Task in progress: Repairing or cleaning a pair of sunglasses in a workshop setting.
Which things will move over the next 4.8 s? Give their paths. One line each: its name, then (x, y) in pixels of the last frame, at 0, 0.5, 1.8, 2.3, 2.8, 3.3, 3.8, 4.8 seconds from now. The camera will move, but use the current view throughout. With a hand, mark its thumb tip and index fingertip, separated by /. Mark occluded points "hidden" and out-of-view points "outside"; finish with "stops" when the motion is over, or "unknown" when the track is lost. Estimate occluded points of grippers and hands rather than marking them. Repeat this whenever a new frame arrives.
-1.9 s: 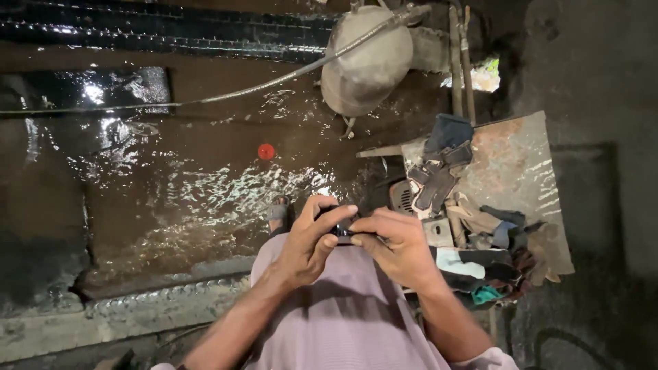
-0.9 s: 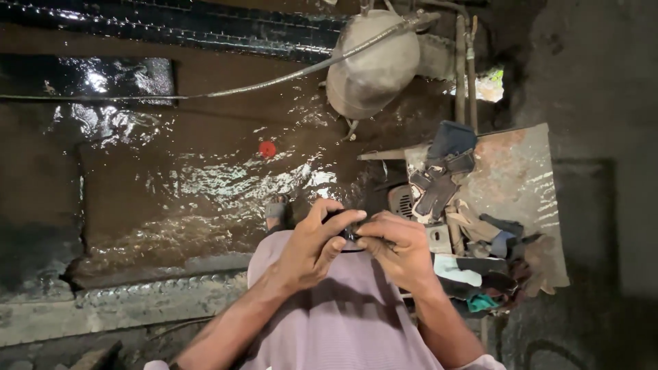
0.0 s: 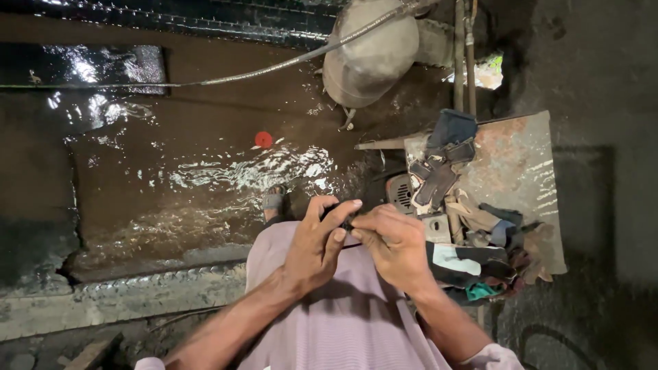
black sunglasses: (338, 220) (337, 220) (330, 252) (329, 259) (330, 267) (307, 261) (309, 251) (317, 242)
left hand: (346, 230)/(355, 204) (336, 216)/(350, 194) (325, 194)/(342, 215) (324, 200)/(334, 230) (325, 209)/(332, 245) (313, 199)/(324, 228) (314, 204)/(341, 230) (319, 204)/(340, 203)
right hand: (353, 232)/(356, 224) (354, 212)/(347, 202) (350, 202)/(344, 196) (345, 214)/(344, 208) (346, 220)/(343, 215) (342, 212)/(338, 206) (357, 217)/(348, 210) (338, 209)/(343, 203)

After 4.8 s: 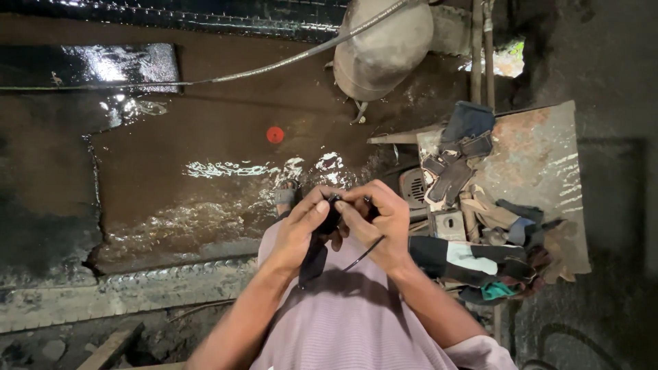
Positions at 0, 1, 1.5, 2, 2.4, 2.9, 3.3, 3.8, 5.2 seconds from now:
black sunglasses: (320, 238) (317, 241) (315, 241) (315, 244) (299, 240) (302, 242) (306, 240) (308, 240) (318, 219)
left hand: (321, 201)/(343, 200) (326, 202)/(341, 203) (324, 203)/(338, 204) (325, 207)/(339, 209) (303, 199)/(321, 199) (303, 199)/(324, 199) (305, 199)/(324, 198) (308, 198)/(328, 198) (333, 221)/(340, 204)
right hand: (341, 206)/(346, 199) (348, 201)/(354, 200) (352, 206)/(355, 202) (359, 213)/(348, 206) (399, 187)/(373, 166) (393, 194)/(368, 164) (383, 196)/(368, 166) (375, 200)/(372, 185) (363, 225)/(368, 218)

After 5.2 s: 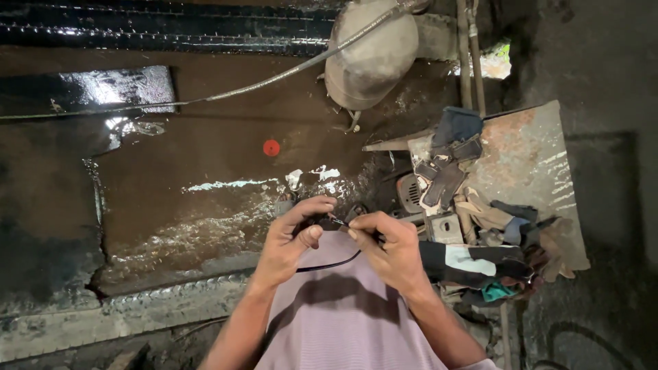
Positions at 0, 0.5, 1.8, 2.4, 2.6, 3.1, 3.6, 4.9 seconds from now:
black sunglasses: (306, 228) (309, 226) (321, 234) (326, 234) (328, 237) (328, 236) (322, 241) (313, 253)
thin black sunglasses temple arm: (362, 233) (363, 238) (352, 245) (350, 246) hidden hidden hidden hidden
left hand: (320, 229)/(328, 211) (320, 230)/(327, 212) (320, 252)/(318, 236) (332, 254)/(328, 240) (336, 259)/(332, 241) (339, 261)/(336, 245) (334, 245)/(332, 228) (320, 228)/(320, 219)
right hand: (352, 231)/(356, 224) (351, 233)/(355, 226) (347, 246)/(352, 242) (344, 251)/(346, 237) (344, 254)/(347, 242) (347, 252)/(347, 242) (348, 237)/(344, 232) (333, 224)/(331, 220)

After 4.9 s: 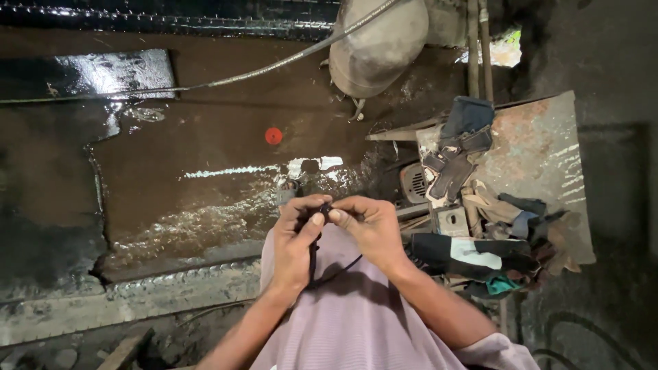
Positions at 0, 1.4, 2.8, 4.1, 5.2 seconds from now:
black sunglasses: (315, 242) (311, 230) (313, 227) (314, 228) (306, 231)
left hand: (322, 217)/(322, 207) (328, 224)/(319, 214) (319, 224)/(318, 209) (318, 226)/(316, 208) (317, 230)/(316, 212)

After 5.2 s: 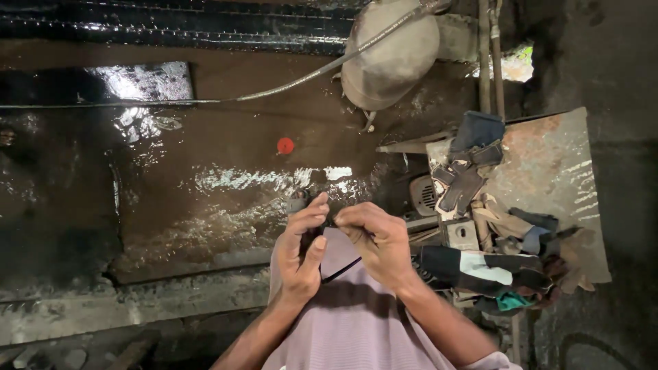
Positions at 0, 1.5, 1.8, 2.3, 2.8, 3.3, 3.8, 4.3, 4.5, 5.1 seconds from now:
black sunglasses: (313, 238) (315, 239) (318, 239) (317, 234) (323, 238) (327, 233) stops
thin black sunglasses temple arm: hidden hidden hidden (359, 201) (380, 198) (381, 190) (392, 194) (392, 193) (391, 193) (392, 184)
left hand: (323, 237)/(323, 220) (319, 224)/(319, 209) (323, 221)/(326, 209) (312, 194)/(321, 186) (325, 199)/(336, 193) (329, 193)/(341, 187) (328, 194)/(338, 186) (329, 195)/(339, 187) (331, 194)/(340, 186) (334, 194)/(344, 186)
right hand: (343, 224)/(343, 219) (348, 224)/(343, 211) (353, 216)/(348, 211) (370, 196)/(367, 177) (344, 196)/(345, 190) (351, 193)/(351, 185) (361, 191)/(359, 186) (363, 189)/(359, 184) (359, 190)/(358, 184) (373, 182)/(365, 180)

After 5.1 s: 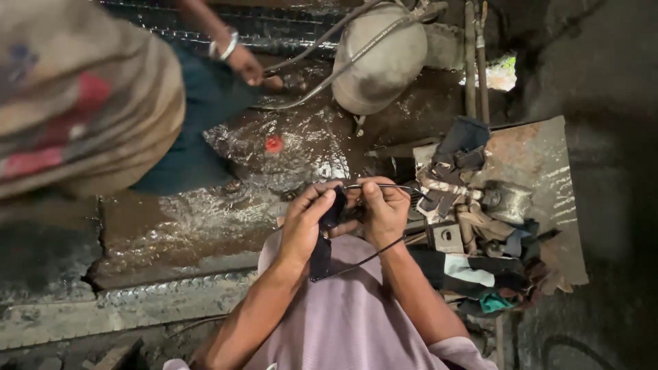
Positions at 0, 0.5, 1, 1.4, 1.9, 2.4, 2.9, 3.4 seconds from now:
black sunglasses: (325, 232) (326, 233) (332, 235) (327, 230) (318, 224) (317, 209) (327, 220) (333, 230)
thin black sunglasses temple arm: (387, 186) (390, 184) (380, 199) (376, 195) (360, 179) (349, 159) (365, 193) hidden
left hand: (330, 195)/(339, 187) (331, 193)/(340, 186) (332, 196)/(338, 186) (326, 193)/(330, 183) (313, 188)/(320, 176) (304, 174)/(309, 162) (316, 189)/(321, 171) (328, 212)/(333, 198)
right hand: (368, 184)/(360, 182) (369, 184)/(362, 183) (358, 189)/(356, 185) (350, 186)/(347, 181) (353, 201)/(353, 186) (367, 249)/(362, 233) (362, 205)/(365, 181) (334, 224)/(350, 213)

